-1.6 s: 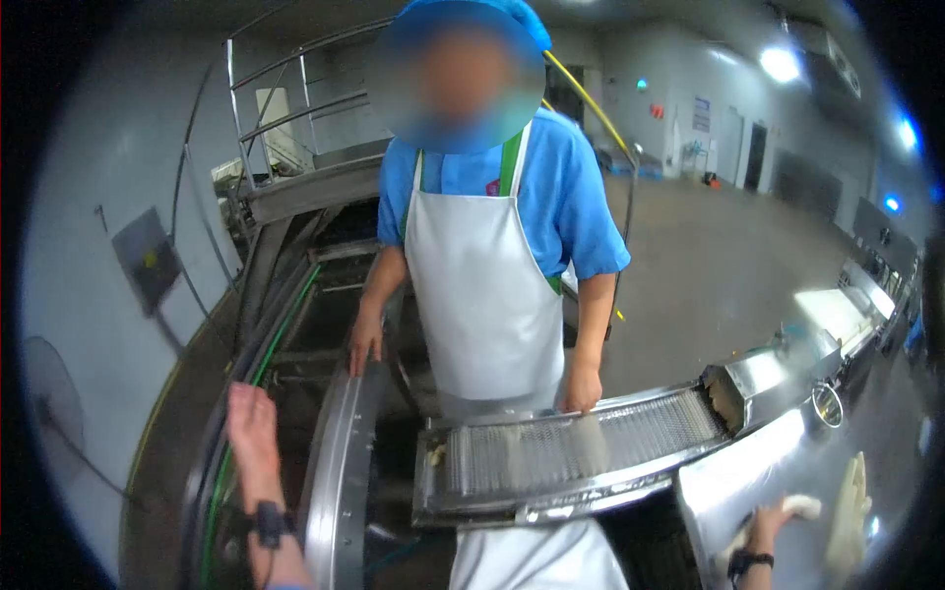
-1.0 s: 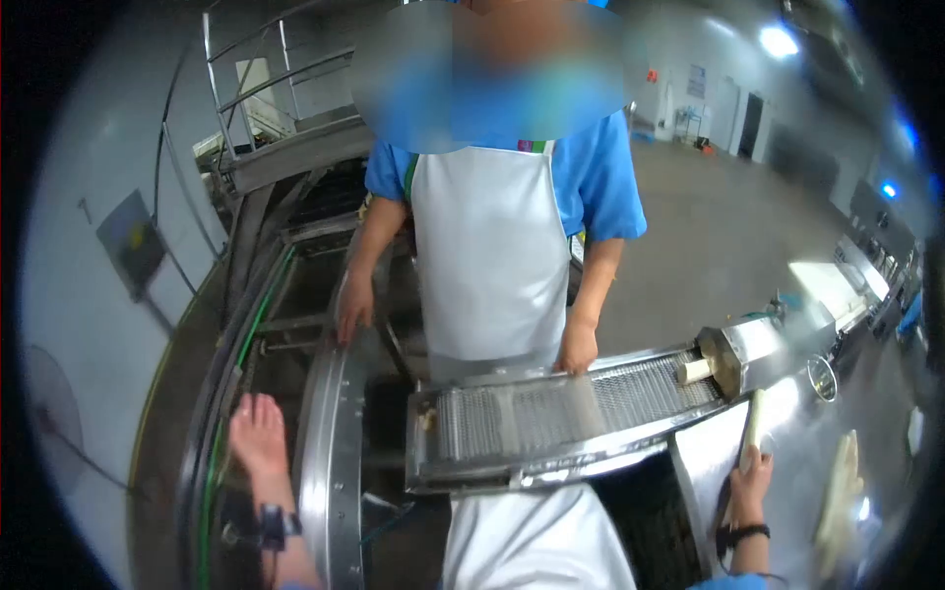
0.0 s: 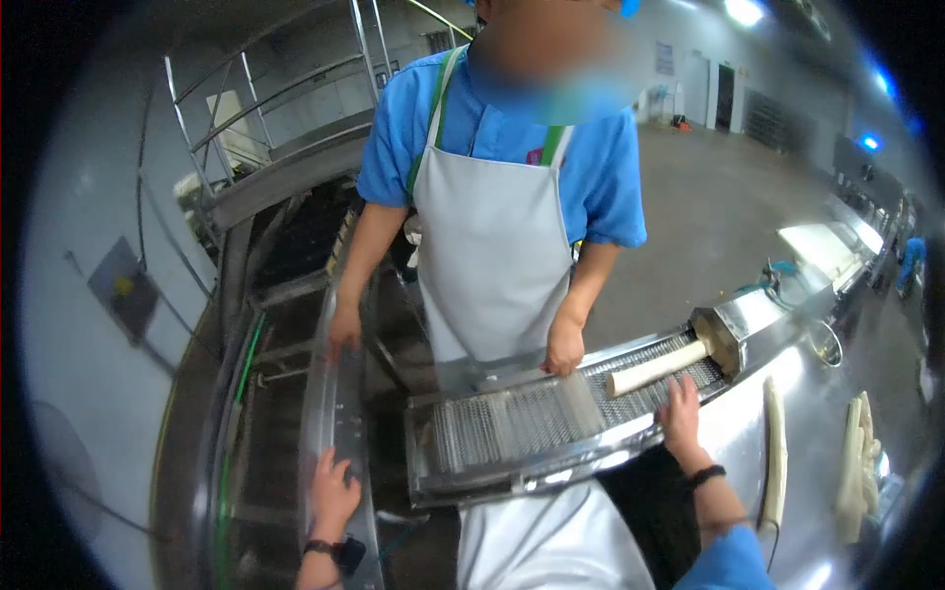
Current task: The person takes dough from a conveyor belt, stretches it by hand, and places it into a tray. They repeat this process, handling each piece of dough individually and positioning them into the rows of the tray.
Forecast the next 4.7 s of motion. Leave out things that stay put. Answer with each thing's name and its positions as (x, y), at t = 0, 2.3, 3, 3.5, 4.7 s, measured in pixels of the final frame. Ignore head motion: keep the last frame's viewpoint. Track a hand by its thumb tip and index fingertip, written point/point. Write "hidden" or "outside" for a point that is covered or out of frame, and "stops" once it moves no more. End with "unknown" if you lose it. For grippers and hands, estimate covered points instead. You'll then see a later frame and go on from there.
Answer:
pale dough log: (775, 451) (835, 569) (798, 430) (771, 435) (780, 419)
pale dough log: (657, 369) (809, 553) (798, 452) (747, 448) (751, 437)
left hand: (353, 481)/(348, 464) (388, 526)/(381, 508) (371, 521)/(370, 509) stops
right hand: (668, 407)/(674, 379) (820, 568)/(827, 580) (767, 451)/(789, 429) (760, 471)/(779, 447) (738, 442)/(749, 415)

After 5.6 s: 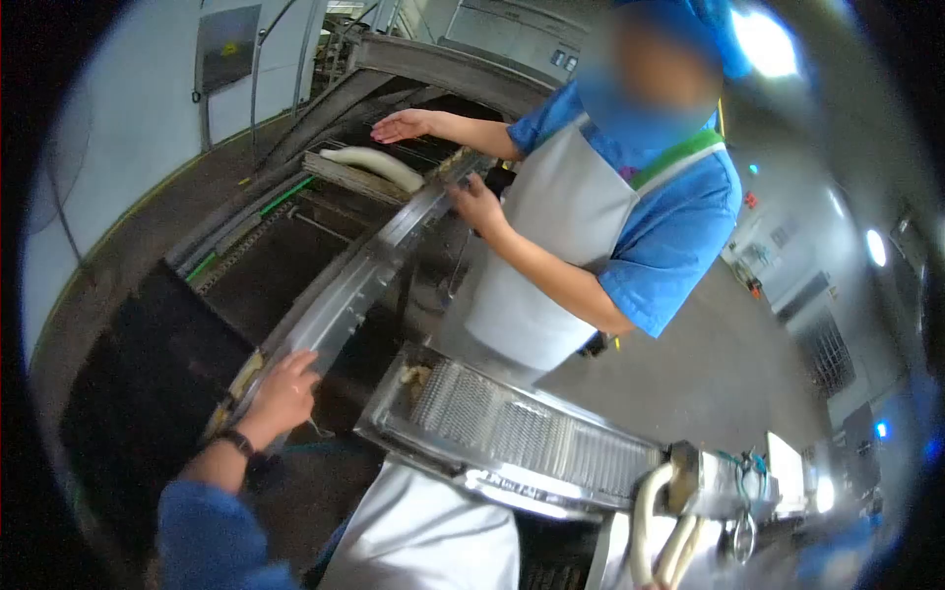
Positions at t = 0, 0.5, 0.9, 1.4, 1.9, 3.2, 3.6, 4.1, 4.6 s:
pale dough log: (687, 555) (689, 554) (691, 553) (679, 568) (666, 552) (332, 201) stops
pale dough log: (672, 549) (675, 548) (677, 547) (663, 562) (649, 550) (279, 235) (287, 234) (282, 232) (287, 220)
pale dough log: (642, 528) (652, 536) (659, 541) (642, 548) (630, 536) (237, 246) (237, 246) (237, 246) (174, 271)

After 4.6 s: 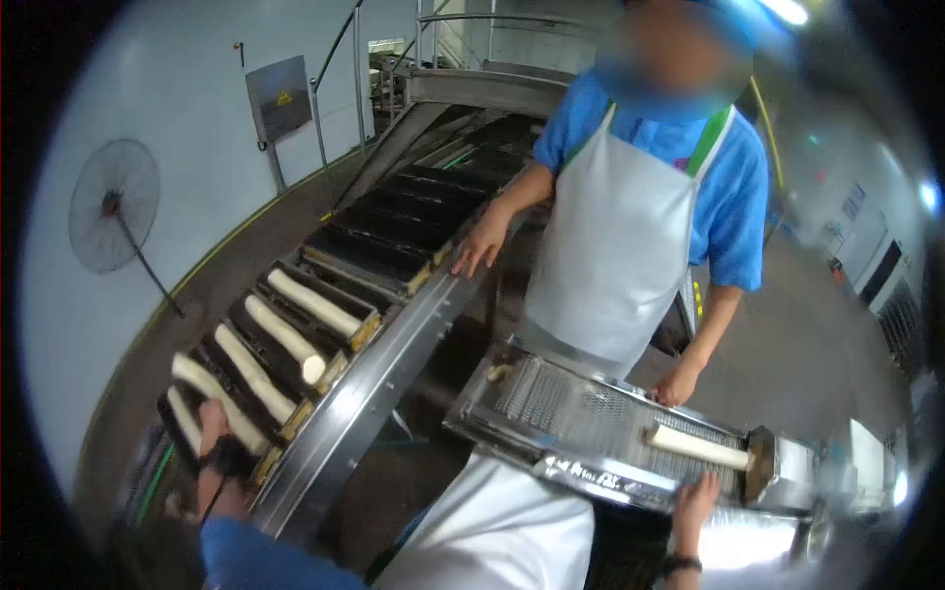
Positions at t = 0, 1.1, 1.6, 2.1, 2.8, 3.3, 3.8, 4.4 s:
pale dough log: (219, 401) (192, 443) (192, 443) hidden hidden hidden hidden hidden
pale dough log: (698, 447) (751, 411) (761, 509) stops
pale dough log: hidden (752, 400) (752, 400) (752, 400) (752, 400) (691, 374) (714, 444) (744, 504)
left hand: (226, 392)/(225, 393) (306, 344)/(295, 312) (526, 386)/(527, 378) (531, 411)/(523, 406) (506, 383)/(501, 384) (476, 309)/(483, 293) (479, 303)/(484, 292) (467, 313)/(472, 303)
right hand: (688, 491)/(705, 471) (779, 411)/(773, 409) (729, 532)/(729, 527) (620, 482)/(626, 489) (640, 460)/(645, 458) (655, 353)/(658, 341) (740, 452)/(748, 449) (753, 485)/(767, 456)

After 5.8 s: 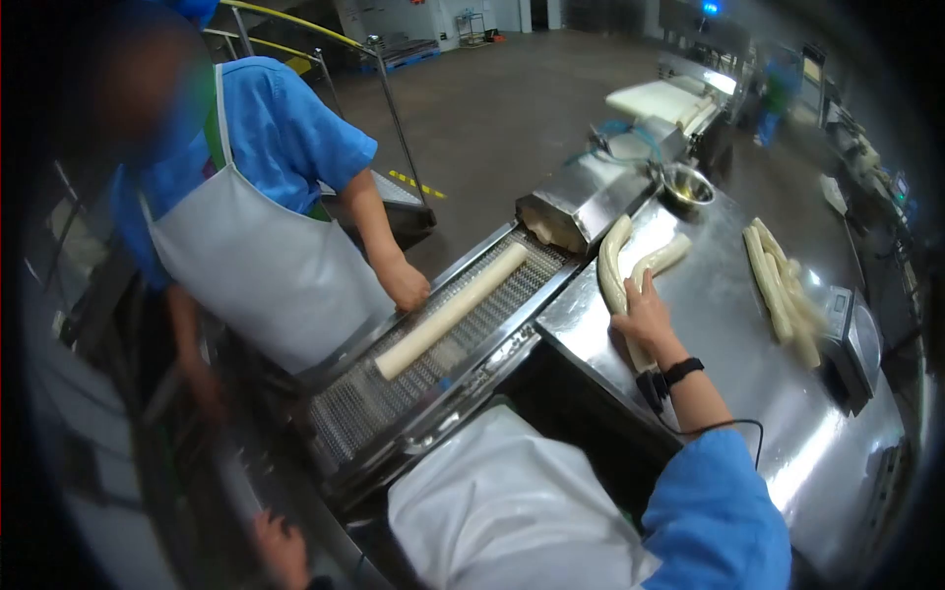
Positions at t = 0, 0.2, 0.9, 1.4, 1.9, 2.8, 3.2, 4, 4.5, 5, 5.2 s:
pale dough log: (647, 277) (630, 279) (638, 302) (646, 306) (634, 311) (173, 467) (206, 564) (224, 589) (207, 585) outside outside
pale dough log: (614, 288) (608, 288) (619, 323) (622, 320) (616, 325) (144, 582) hidden hidden hidden hidden hidden
pale dough log: hidden hidden hidden hidden hidden hidden (446, 336) (466, 302) (440, 339) (149, 546) hidden
left hand: (288, 532)/(282, 525) (289, 531)/(283, 523) (336, 428)/(312, 406) (296, 543)/(287, 527) (290, 531)/(280, 522) (288, 529)/(280, 523) (283, 536)/(273, 525) (265, 578)/(244, 586) (253, 560)/(230, 572) unknown
right hand: (620, 321)/(632, 279) (628, 348)/(633, 301) (653, 372)/(668, 329) (654, 370)/(670, 327) (639, 374)/(667, 336) (146, 490)/(147, 453) (346, 402)/(335, 392) (475, 318)/(457, 298) (456, 350)/(447, 334) (170, 409)/(169, 365) (176, 495)/(138, 397)

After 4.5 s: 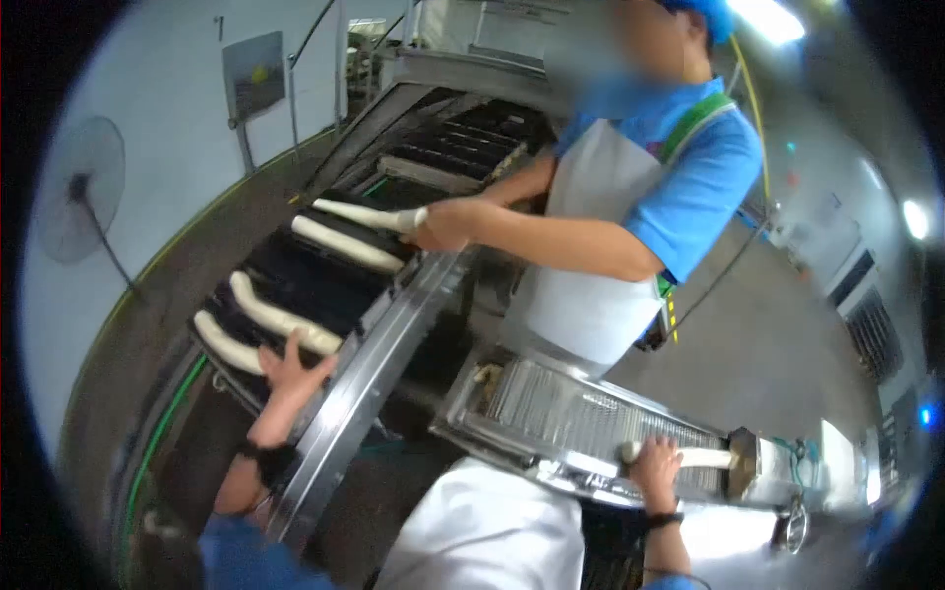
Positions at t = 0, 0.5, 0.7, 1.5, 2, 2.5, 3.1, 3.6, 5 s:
pale dough log: (281, 319) (278, 322) (277, 324) (283, 356) (283, 356) hidden hidden hidden hidden
pale dough log: (679, 456) (560, 348) (334, 282) (335, 309) (335, 309) hidden hidden hidden hidden
pale dough log: hidden hidden hidden (708, 456) (696, 446) (695, 483) outside (722, 526) (733, 557)
pale dough log: hidden hidden hidden hidden hidden hidden hidden (723, 454) (695, 480)
right hand: (641, 461)/(649, 447) (687, 327)/(656, 278) (629, 367)/(617, 246) (676, 495)/(699, 479) (668, 438)/(671, 429) (673, 524)/(689, 510) outside (699, 549)/(721, 521) (696, 525)/(706, 518)

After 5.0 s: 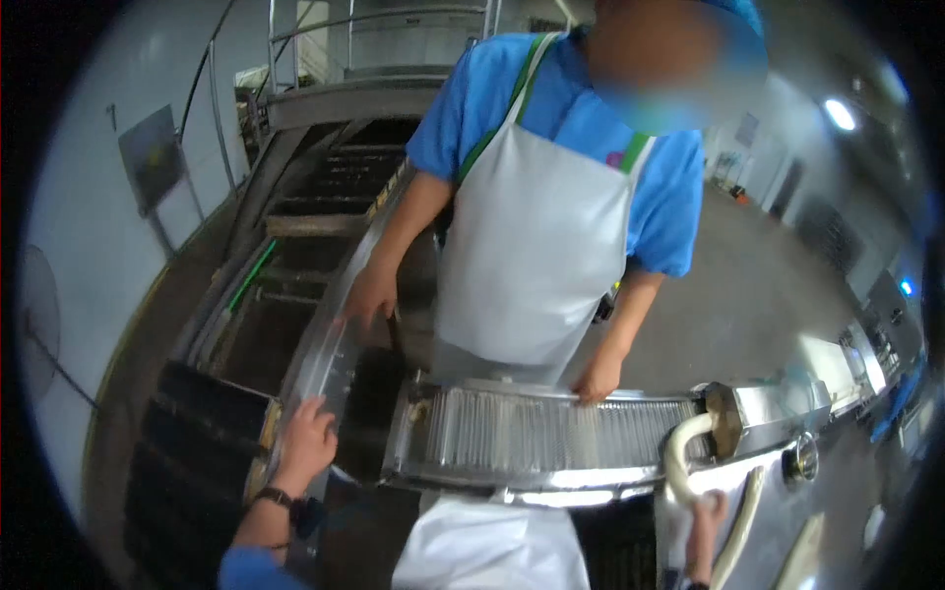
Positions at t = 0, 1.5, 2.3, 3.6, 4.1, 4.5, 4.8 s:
pale dough log: (741, 527) (726, 519) (264, 311) (238, 347) stops
pale dough log: (676, 460) (699, 495) (298, 332) (388, 510) stops
left hand: (329, 434)/(330, 420) (329, 436)/(331, 419) (336, 432)/(335, 413) (232, 371)/(226, 384) (232, 391)/(222, 396) (210, 469)/(209, 459) (194, 513)/(197, 507)
right hand: (691, 507)/(700, 496) (694, 548)/(706, 537) (351, 355)/(336, 277) (535, 478)/(529, 466) (601, 459)/(601, 443) (657, 438)/(666, 416) (633, 464)/(638, 429)

